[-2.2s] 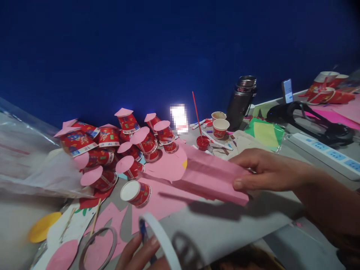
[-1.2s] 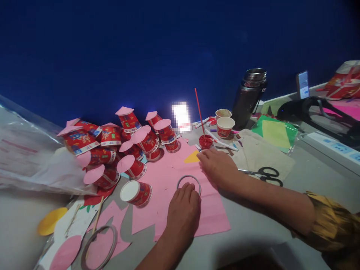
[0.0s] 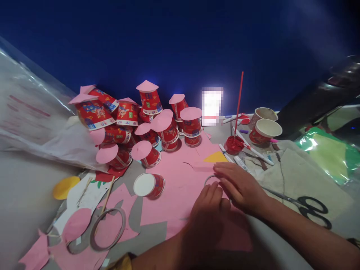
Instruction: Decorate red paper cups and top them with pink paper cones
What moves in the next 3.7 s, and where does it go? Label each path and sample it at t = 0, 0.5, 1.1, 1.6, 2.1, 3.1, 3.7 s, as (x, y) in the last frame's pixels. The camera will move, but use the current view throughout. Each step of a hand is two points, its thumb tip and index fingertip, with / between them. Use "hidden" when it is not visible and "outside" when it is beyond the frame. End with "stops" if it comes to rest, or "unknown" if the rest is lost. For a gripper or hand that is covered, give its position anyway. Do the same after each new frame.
creased pink paper sheet: (217, 211) (210, 205) stops
thin white tape ring: (215, 187) (212, 182) (211, 176) (210, 177) (209, 177) (206, 176) (206, 176)
left hand: (225, 203)/(225, 204) (218, 197)/(221, 195) (210, 191)/(214, 193) (211, 196)/(216, 191) (218, 198)/(219, 193) (214, 198)/(218, 191) unknown
right hand: (223, 180)/(214, 173) (220, 196)/(230, 203) (220, 191)/(231, 203) (225, 193)/(230, 202) (222, 190)/(225, 197) (222, 189)/(215, 185) (222, 188)/(213, 182)

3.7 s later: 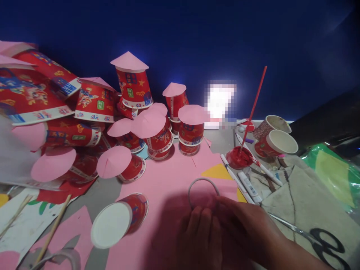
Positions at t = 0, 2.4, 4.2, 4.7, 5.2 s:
right hand: (224, 215)/(212, 205) (221, 216)/(213, 199) (218, 204)/(208, 185) (219, 209)/(209, 185) (222, 203)/(212, 183)

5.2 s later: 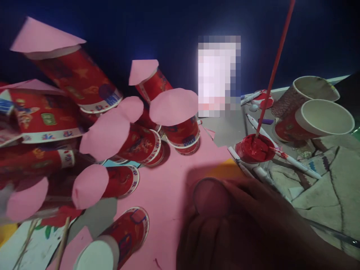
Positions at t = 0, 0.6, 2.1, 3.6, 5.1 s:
white marker with red tip: (298, 165) (298, 165) (298, 165) (248, 210) (234, 196)
left hand: (218, 232)/(225, 223) (218, 246)/(229, 233) (215, 241)/(232, 229) (219, 247)/(227, 242) (219, 245)/(226, 240)
right hand: (234, 207)/(219, 184) (229, 209)/(217, 186) (225, 210)/(220, 193) (247, 226)/(241, 207) (224, 206)/(225, 194)

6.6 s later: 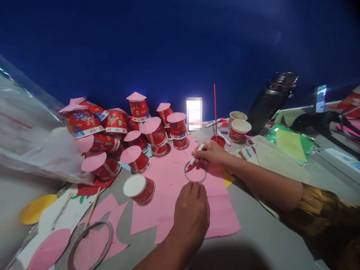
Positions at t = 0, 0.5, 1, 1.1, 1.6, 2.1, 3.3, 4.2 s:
creased pink paper sheet: (204, 197) (204, 197) (204, 197) (204, 197) (204, 197) (203, 198) (210, 197) (226, 204)
thin white tape ring: (195, 172) (196, 171) (196, 170) (197, 170) (243, 210) (248, 208) stops
white marker with red tip: (196, 156) (227, 151) (235, 145) (231, 139) (231, 148) (233, 147) (240, 155) hidden
black-handled scissors: (288, 182) (288, 182) (288, 182) (288, 182) (288, 182) (288, 182) (312, 187) (308, 143)
left hand: (202, 197)/(205, 195) (197, 186)/(203, 185) (194, 181)/(197, 185) (197, 183)/(201, 187) (234, 220)/(234, 227) (187, 182)/(180, 184) (197, 191)/(187, 184) (196, 190)/(196, 192)
right hand: (192, 153)/(195, 159) (223, 147)/(222, 152) (231, 147)/(227, 144) (235, 146)/(230, 147) (236, 153)/(231, 153) (239, 152)/(234, 153) (283, 184)/(273, 179) (251, 175)/(238, 156)

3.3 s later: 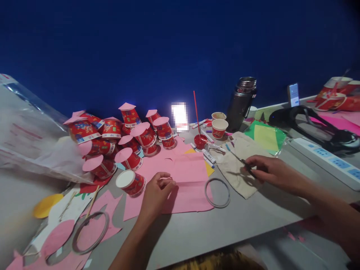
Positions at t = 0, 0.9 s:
black-handled scissors: (246, 165) (213, 118)
left hand: (176, 181)/(171, 177) (167, 176)/(168, 177)
right hand: (249, 171)/(244, 168) (209, 161)/(206, 149)

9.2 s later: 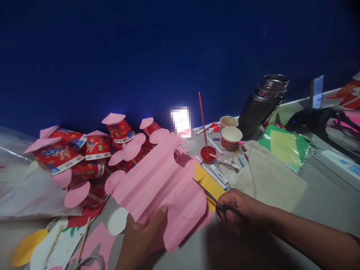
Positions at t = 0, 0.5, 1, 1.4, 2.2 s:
black-handled scissors: (218, 205) (218, 207) (218, 210) (219, 213) (220, 216)
right hand: (220, 221)/(227, 222) (221, 225)/(227, 226) (220, 228)/(228, 227) (221, 230)/(229, 231) (224, 230)/(230, 235)

